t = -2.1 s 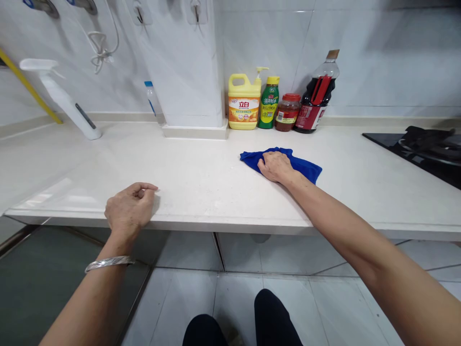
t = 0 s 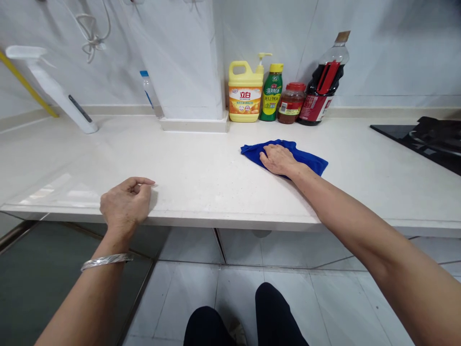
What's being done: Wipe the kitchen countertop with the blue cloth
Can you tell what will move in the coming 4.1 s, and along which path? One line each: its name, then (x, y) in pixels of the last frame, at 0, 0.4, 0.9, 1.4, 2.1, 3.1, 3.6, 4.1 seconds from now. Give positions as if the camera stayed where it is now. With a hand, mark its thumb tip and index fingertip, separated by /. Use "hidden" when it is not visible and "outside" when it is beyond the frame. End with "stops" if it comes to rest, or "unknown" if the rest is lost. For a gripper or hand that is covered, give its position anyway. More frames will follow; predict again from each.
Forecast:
blue cloth: (285, 157) (284, 157) (285, 158) (285, 157) (285, 158) (271, 175) (295, 189) (353, 165)
right hand: (260, 153)/(264, 154) (260, 154)/(263, 154) (260, 154)/(264, 155) (261, 154)/(264, 154) (261, 154)/(264, 155) (244, 174)/(246, 163) (275, 195)/(266, 180) (320, 151)/(325, 151)

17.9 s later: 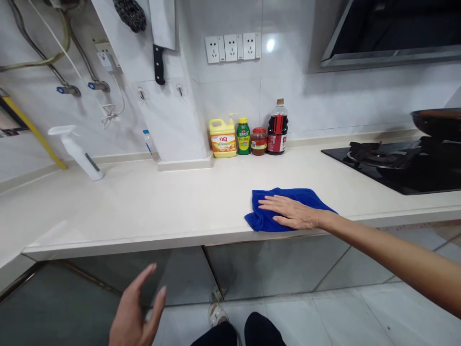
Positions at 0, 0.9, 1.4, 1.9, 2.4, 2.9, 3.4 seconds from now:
blue cloth: (288, 210) (254, 217) (213, 222) (263, 220) (317, 220) (235, 233) (230, 229)
left hand: (159, 296)/(145, 265) (187, 216)/(181, 207) (182, 214)/(183, 208) (182, 215)/(181, 206) (183, 216)/(182, 206) (183, 216)/(183, 207) (180, 214)/(179, 206)
right hand: (273, 220)/(259, 209) (244, 230)/(232, 215) (184, 244)/(185, 221) (253, 240)/(238, 220) (308, 235)/(299, 219) (221, 250)/(211, 231) (221, 245)/(203, 241)

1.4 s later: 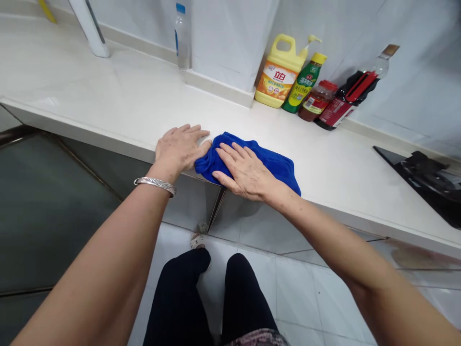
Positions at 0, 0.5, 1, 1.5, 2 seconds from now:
blue cloth: (249, 165) (312, 187) (366, 210) (274, 187) (264, 180)
right hand: (210, 174)/(212, 150) (285, 201)/(279, 175) (337, 218)/(346, 201) (244, 197)/(244, 173) (245, 192)/(230, 180)

